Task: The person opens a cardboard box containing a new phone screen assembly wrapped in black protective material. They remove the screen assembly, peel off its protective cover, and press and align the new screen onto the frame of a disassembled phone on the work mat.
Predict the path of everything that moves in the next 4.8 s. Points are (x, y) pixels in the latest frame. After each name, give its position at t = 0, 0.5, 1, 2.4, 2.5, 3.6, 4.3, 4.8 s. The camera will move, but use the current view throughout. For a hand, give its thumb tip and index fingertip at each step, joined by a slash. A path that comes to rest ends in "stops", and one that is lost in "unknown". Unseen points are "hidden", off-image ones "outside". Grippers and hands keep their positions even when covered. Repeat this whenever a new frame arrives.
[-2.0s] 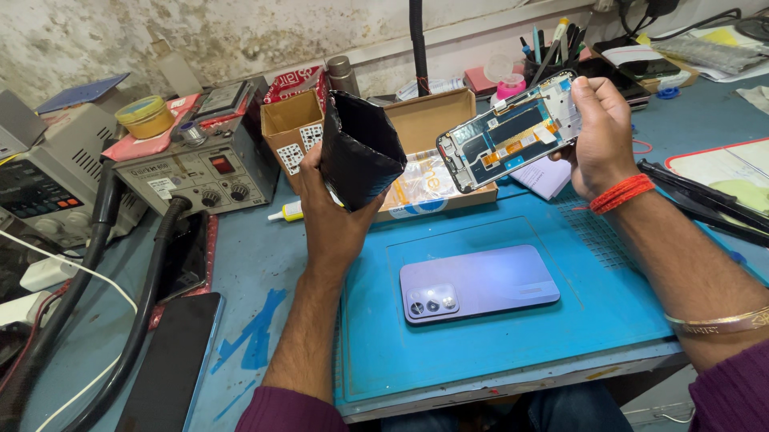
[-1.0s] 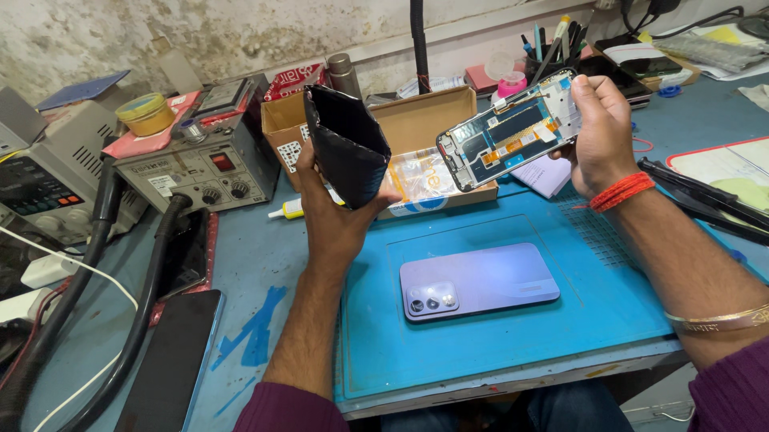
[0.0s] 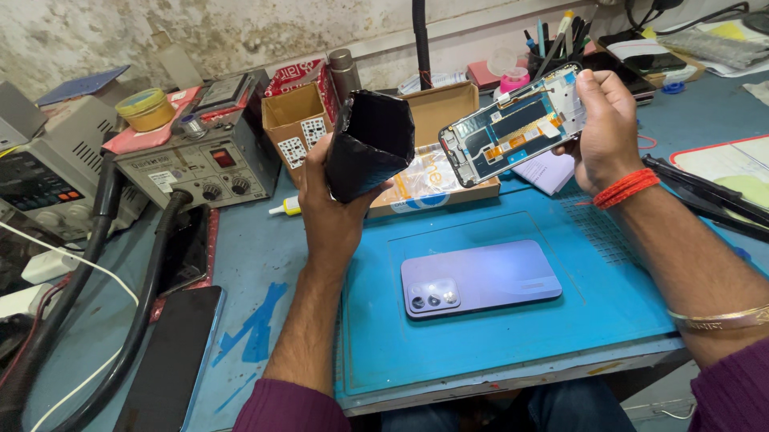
black padded protective sleeve: (367, 146) (352, 140) (348, 140) (357, 140) (357, 140) (356, 139) (362, 142) (363, 142)
left hand: (394, 182)/(338, 136) (399, 186)/(322, 130) (402, 193)/(312, 126) (403, 191)/(320, 128) (403, 191)/(321, 128) (403, 188)/(336, 136) (400, 186)/(346, 144) (402, 185)/(349, 148)

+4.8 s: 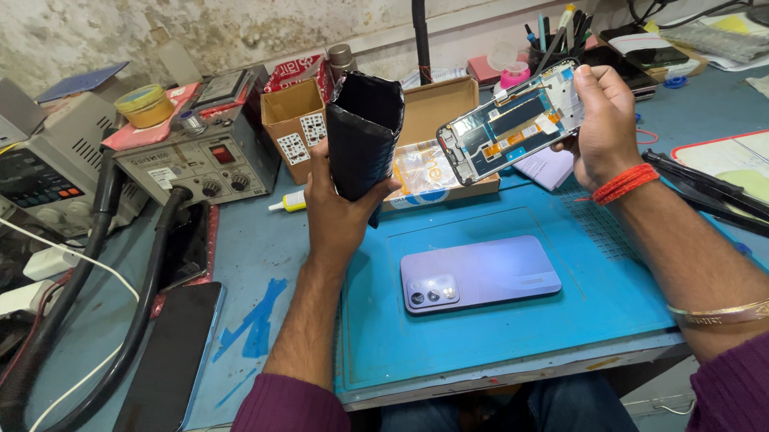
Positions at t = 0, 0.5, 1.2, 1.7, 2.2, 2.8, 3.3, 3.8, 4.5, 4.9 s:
black padded protective sleeve: (363, 138) (362, 137) (362, 136) (361, 136) (359, 135) (364, 136) (391, 140) (396, 150) (377, 187) (377, 187)
phone screen assembly: (513, 122) (513, 122) (513, 122) (512, 122) (511, 123) (511, 125) (491, 181) (489, 195) (467, 215) (472, 235)
left hand: (402, 181)/(349, 144) (402, 181)/(348, 143) (402, 182)/(345, 138) (401, 181)/(343, 135) (402, 182)/(342, 134) (406, 185)/(333, 125) (394, 189)/(351, 119) (391, 204)/(360, 136) (408, 152)/(470, 158) (429, 178)/(512, 193)
right hand: (581, 48)/(562, 59) (582, 50)/(562, 63) (584, 50)/(568, 65) (582, 51)/(564, 65) (580, 51)/(560, 64) (576, 52)/(558, 68) (519, 96)/(514, 110) (513, 110)/(504, 128) (495, 133)/(481, 145) (498, 142)/(483, 152)

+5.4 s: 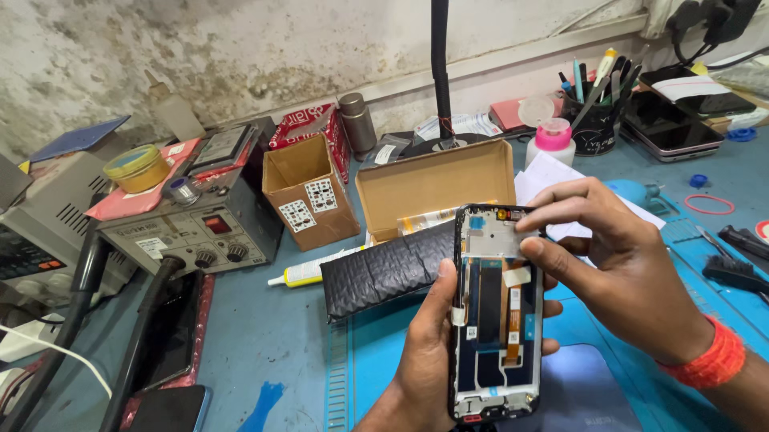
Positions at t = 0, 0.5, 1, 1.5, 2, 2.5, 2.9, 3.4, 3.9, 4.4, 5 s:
phone screen assembly: (497, 312) (508, 318) (511, 326) (509, 324) (506, 251) (451, 241) (520, 284) (507, 268) (483, 272) (467, 263) (483, 215)
left hand: (440, 261)/(526, 259) (446, 261)/(542, 263) (454, 266)/(553, 276) (451, 264)/(551, 274) (422, 261)/(470, 230) (347, 249)/(394, 225) (446, 251)/(477, 243) (465, 282)/(463, 243) (428, 260)/(422, 228) (422, 245)/(418, 217) (402, 225)/(382, 185)
right hand: (533, 251)/(525, 231) (539, 249)/(540, 230) (549, 243)/(544, 212) (545, 243)/(534, 216) (579, 198)/(565, 174) (536, 263)/(522, 242) (560, 248)/(560, 235) (602, 180)/(572, 179) (564, 227)/(561, 234) (542, 232)/(540, 238) (558, 207)/(554, 206)

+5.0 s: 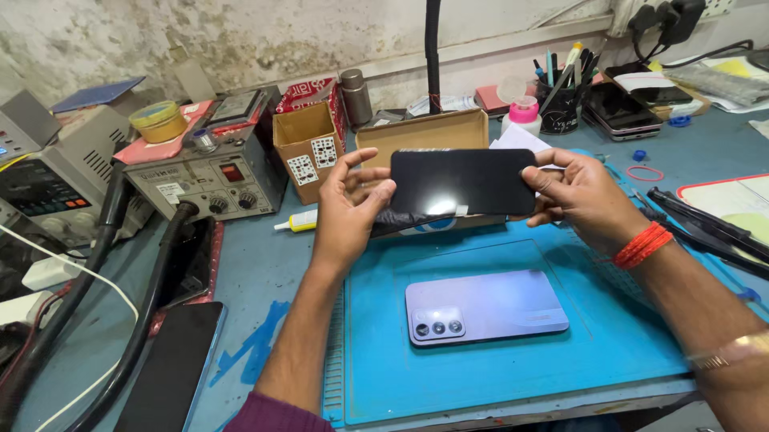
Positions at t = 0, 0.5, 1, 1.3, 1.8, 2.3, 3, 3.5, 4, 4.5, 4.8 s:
black padded protective sleeve: (408, 220) (396, 195) (451, 194) (445, 200) (431, 201) (387, 207) stops
phone screen assembly: (464, 182) (495, 133) (499, 123) (497, 122) (496, 124) (472, 160) (480, 191) (493, 208) (463, 197) (464, 209) (454, 205)
left hand: (393, 185)/(376, 150) (374, 212)/(377, 191) (431, 217)/(438, 204) (450, 230)/(446, 201) (476, 251)/(471, 212) (361, 161)/(433, 179) (417, 179)/(467, 182) (478, 247)/(467, 165) (494, 229)/(419, 150) (472, 224)/(449, 169) (458, 214)/(431, 153)
right hand: (527, 175)/(524, 176) (560, 145)/(557, 140) (563, 142)/(559, 135) (564, 140)/(560, 135) (562, 140)/(557, 136) (540, 161)/(545, 143) (517, 176)/(502, 170) (507, 192)/(492, 171) (507, 199)/(495, 206) (504, 203)/(493, 209) (503, 198)/(494, 199)

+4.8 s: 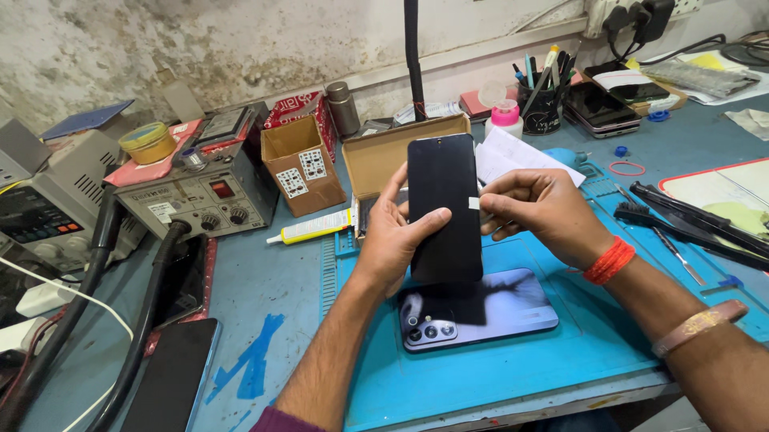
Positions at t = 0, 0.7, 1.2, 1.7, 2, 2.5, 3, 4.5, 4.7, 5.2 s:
phone screen assembly: (445, 209) (442, 204) (447, 208) (447, 208) (445, 208) (445, 209) (450, 218) (461, 221) (461, 220) (459, 214)
left hand: (448, 217)/(419, 159) (444, 212)/(413, 158) (456, 213)/(415, 155) (456, 213)/(415, 154) (455, 212)/(413, 157) (455, 214)/(411, 159) (459, 221)/(417, 166) (468, 227)/(436, 160) (463, 226)/(434, 159) (462, 219)/(427, 156)
right hand: (492, 200)/(484, 201) (489, 203)/(481, 200) (477, 209)/(481, 204) (477, 209)/(479, 204) (477, 208)/(476, 201) (475, 209)/(476, 204) (475, 218)/(477, 211) (476, 228)/(488, 224) (482, 220)/(489, 222) (477, 215)/(478, 213)

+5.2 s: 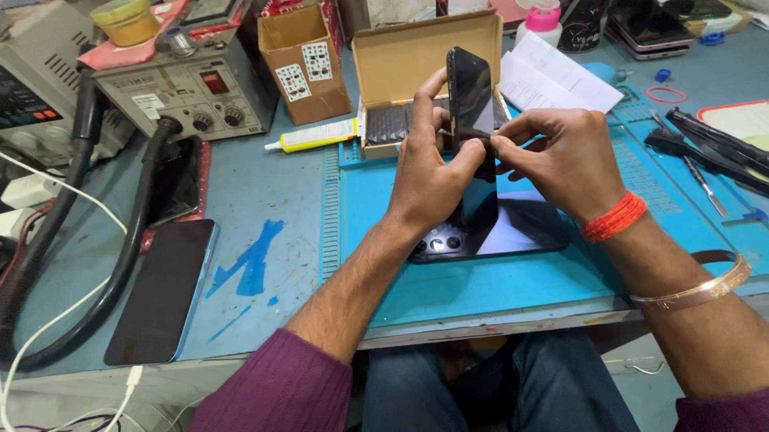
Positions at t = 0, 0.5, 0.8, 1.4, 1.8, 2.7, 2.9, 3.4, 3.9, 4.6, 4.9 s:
phone screen assembly: (473, 137) (467, 140) (469, 144) (469, 155) (458, 157) (456, 163) (455, 168) (456, 157) (458, 158) (459, 160) (464, 167)
left hand: (476, 142)/(446, 66) (468, 143)/(441, 66) (473, 147)/(442, 69) (466, 163)/(448, 83) (452, 155)/(429, 85) (451, 162)/(423, 93) (453, 166)/(428, 95) (447, 159)/(417, 95) (454, 162)/(420, 88) (447, 163)/(425, 96) (465, 165)/(434, 98)
right hand: (493, 140)/(494, 139) (492, 144)/(489, 142) (489, 147)/(490, 144) (493, 162)/(500, 165) (501, 142)/(501, 154) (492, 154)/(488, 153) (486, 160)/(483, 156) (492, 156)/(493, 165) (490, 154)/(489, 144) (497, 150)/(494, 159) (498, 151)/(492, 163)

